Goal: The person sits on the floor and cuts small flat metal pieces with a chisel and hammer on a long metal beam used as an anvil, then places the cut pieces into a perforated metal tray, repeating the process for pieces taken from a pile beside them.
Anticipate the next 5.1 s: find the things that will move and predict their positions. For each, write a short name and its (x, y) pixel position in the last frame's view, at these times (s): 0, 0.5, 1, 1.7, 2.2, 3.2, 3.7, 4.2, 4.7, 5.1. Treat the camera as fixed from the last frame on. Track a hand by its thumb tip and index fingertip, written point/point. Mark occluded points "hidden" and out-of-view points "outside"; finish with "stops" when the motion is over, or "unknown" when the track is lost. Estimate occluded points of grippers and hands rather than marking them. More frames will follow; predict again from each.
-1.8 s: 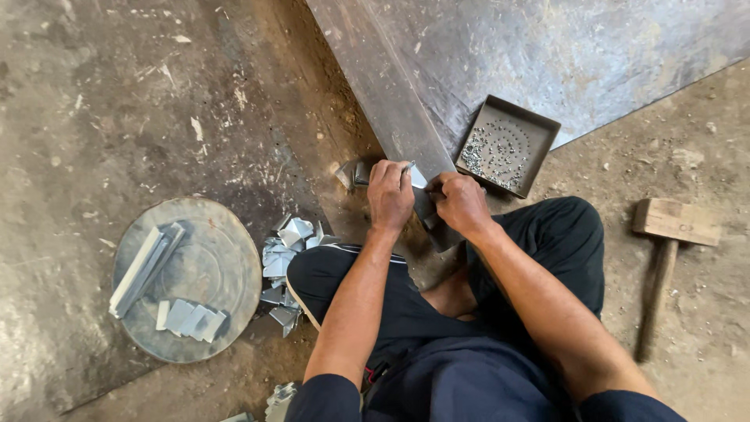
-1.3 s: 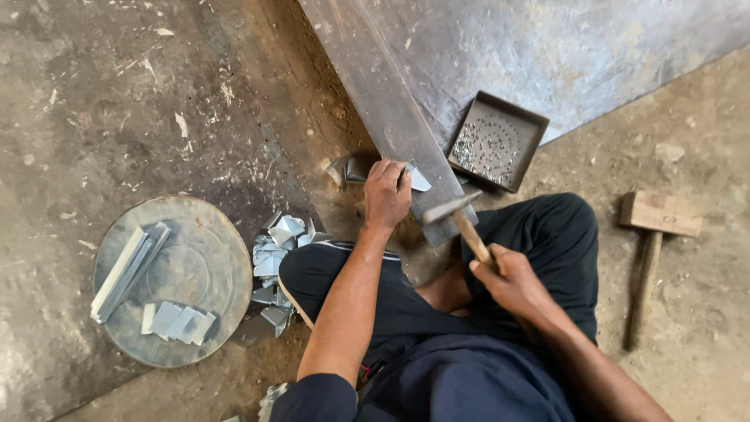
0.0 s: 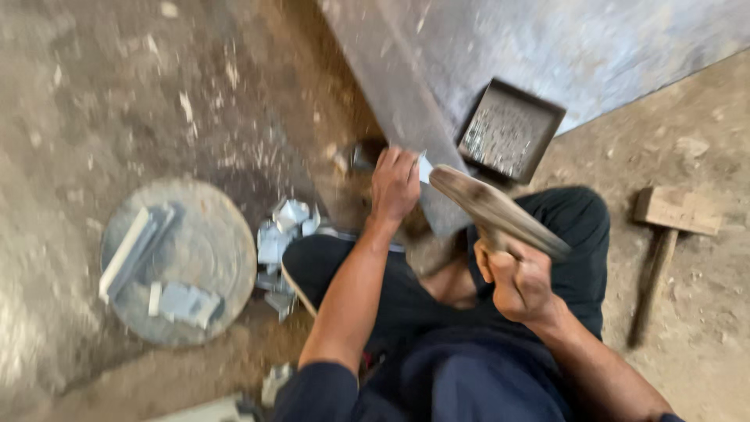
metal hammer with wooden handle: (498, 229) (476, 230) (477, 233) (477, 233) (477, 233) (483, 227) (467, 204) (475, 218) (476, 207) (484, 246)
small folded sheet-metal piece: (422, 168) (422, 161) (415, 167) (417, 172) (417, 167) (429, 167) (429, 166) (428, 169) (427, 167) (365, 151)
left hand: (416, 165)/(417, 158) (411, 158)/(413, 142) (411, 168)/(417, 158) (416, 164)/(410, 163) (413, 160)/(412, 153) (427, 159)/(427, 151) (426, 160)/(429, 153) (425, 162)/(429, 153) (424, 161)/(426, 153) (359, 150)/(358, 132)
right hand: (492, 246)/(479, 253) (480, 228)/(483, 259) (484, 144)/(484, 136) (469, 152)/(473, 149) (491, 147)/(493, 146) (487, 251)/(495, 263) (476, 226)/(488, 246) (489, 222)/(476, 258) (480, 223)/(487, 251) (484, 199)/(490, 198)

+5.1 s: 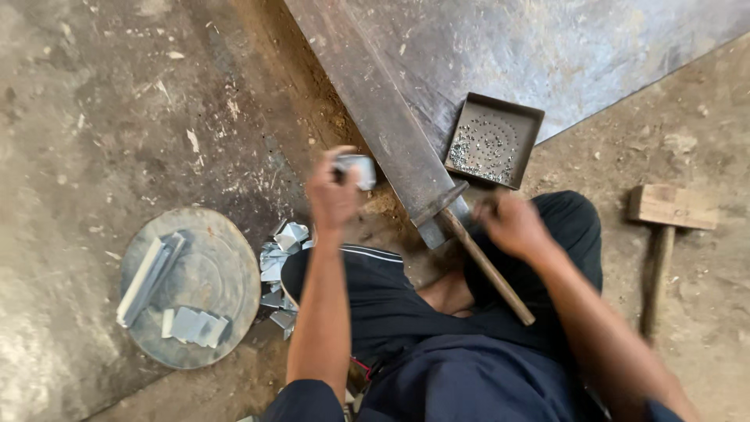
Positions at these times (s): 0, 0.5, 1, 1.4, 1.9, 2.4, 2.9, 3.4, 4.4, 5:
metal hammer with wooden handle: (473, 250) (473, 250) (473, 250) (473, 250) (473, 250) (471, 238) (468, 226) (452, 214) (468, 216) (478, 253)
small folded sheet-metal piece: hidden hidden hidden (327, 178) (398, 178) (409, 178) stops
left hand: (351, 170)/(349, 154) (284, 231)/(258, 206) (330, 178)/(311, 162) (324, 174)/(322, 167) (391, 170)/(386, 167) (401, 172)/(399, 168) (405, 175)/(402, 171) (405, 174)/(404, 171) (406, 173)/(405, 171) (401, 182)/(407, 168)
right hand: (477, 209)/(484, 208) (467, 171)/(462, 166) (473, 174)/(477, 172) (483, 159)/(484, 155) (445, 178)/(444, 175) (442, 201)/(448, 192) (478, 250)/(484, 268) (462, 231)/(476, 248) (474, 232)/(485, 260) (467, 163)/(476, 160)

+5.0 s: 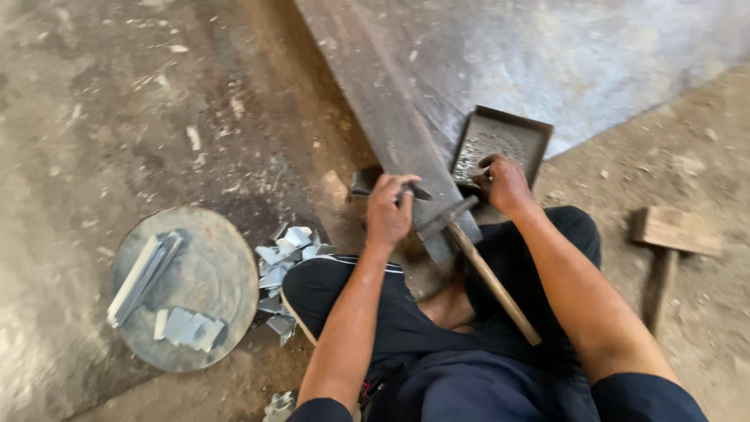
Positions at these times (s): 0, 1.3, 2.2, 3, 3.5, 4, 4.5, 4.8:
metal hammer with wooden handle: (480, 266) hidden (472, 234) (468, 229) (475, 232) (475, 272) stops
small folded sheet-metal piece: (415, 191) (409, 185) (423, 189) (421, 191) (422, 190) (295, 191) (275, 257) (275, 257)
left hand: (407, 190)/(413, 177) (407, 177)/(409, 168) (423, 179)/(425, 171) (421, 183)/(423, 174) (421, 182)/(422, 174) (287, 190)/(282, 175) (327, 213)/(306, 187) (351, 195)/(330, 179)
right hand: (472, 173)/(482, 170) (435, 199)/(436, 197) (482, 247)/(491, 269) (483, 244)/(473, 271) (482, 248)/(487, 277) (502, 194)/(503, 189) (474, 184)/(472, 184) (475, 194)/(477, 189)

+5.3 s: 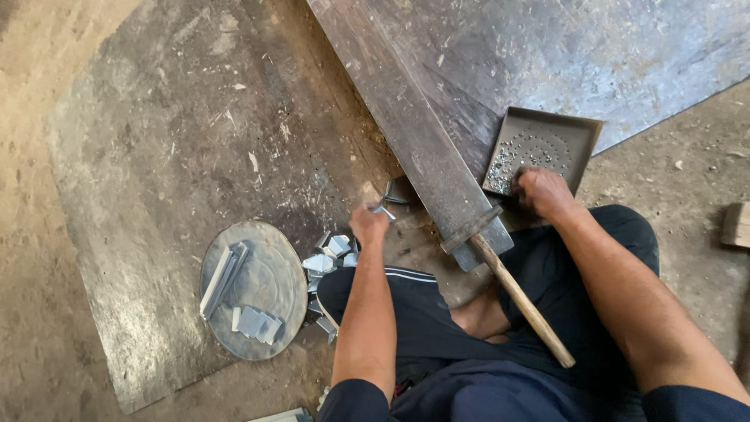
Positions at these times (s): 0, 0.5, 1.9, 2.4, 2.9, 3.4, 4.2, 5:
metal hammer with wooden handle: (507, 281) (507, 281) (517, 260) (496, 233) (507, 249) (502, 235) (529, 269) (529, 269)
small folded sheet-metal piece: (383, 212) (399, 187) (457, 196) (456, 195) (459, 198) (458, 195) (443, 205) (446, 195)
left hand: (378, 205)/(374, 198) (394, 183)/(389, 178) (450, 188)/(447, 184) (450, 188)/(449, 185) (450, 188)/(449, 186) (451, 188)/(449, 186) (445, 198)/(441, 191) (442, 191)/(438, 185)
right hand: (516, 193)/(518, 186) (537, 166)/(540, 163) (526, 276)/(530, 291) (506, 253)/(526, 272) (520, 248)/(516, 279) (509, 255)/(520, 267) (528, 178)/(516, 168) (510, 186)/(510, 180)

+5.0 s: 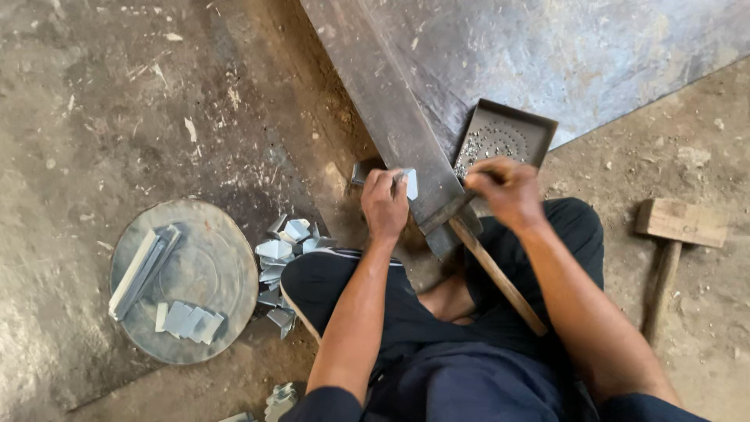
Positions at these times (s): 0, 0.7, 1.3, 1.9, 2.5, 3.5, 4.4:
metal hammer with wooden handle: (483, 258) (480, 244) (475, 227) (470, 230) (531, 291) (478, 265) (478, 265)
small folded sheet-metal piece: (408, 183) (422, 181) (427, 183) (426, 183) (428, 185) (245, 233) (239, 249)
left hand: (404, 178)/(400, 172) (419, 176)/(419, 168) (422, 177)/(422, 168) (421, 178)/(423, 169) (423, 179)/(426, 169) (251, 230)/(239, 219) (364, 189)/(337, 156)
right hand: (468, 178)/(468, 172) (474, 263)/(493, 250) (484, 245)/(496, 268) (477, 249)/(488, 264) (507, 272)/(488, 288) (479, 176)/(482, 169) (486, 156)/(496, 169)

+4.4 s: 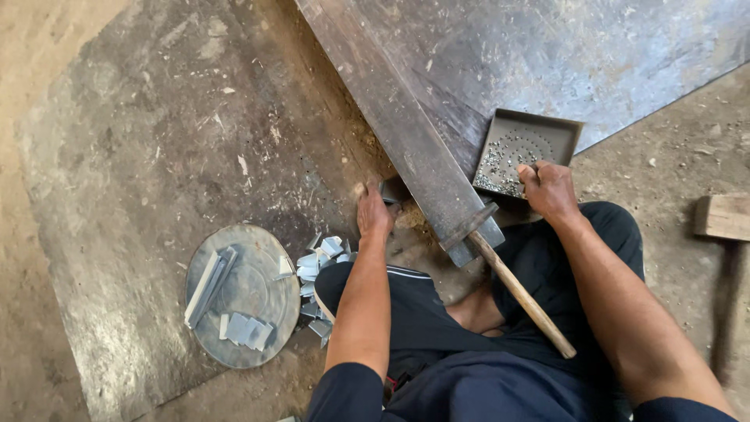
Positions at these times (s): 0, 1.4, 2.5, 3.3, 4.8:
metal hammer with wooden handle: (505, 277) (505, 277) (505, 277) hidden (492, 234)
small folded sheet-metal piece: hidden (378, 200) (375, 203) (440, 189) (453, 195)
left hand: (399, 206)/(371, 176) (390, 203)/(376, 186) (368, 194)/(363, 191) (431, 186)/(428, 180) (444, 192)/(445, 184)
right hand: (516, 164)/(529, 175) (518, 188)/(522, 183) (520, 188)/(524, 182) (464, 212)/(462, 213) (504, 249)/(509, 279)

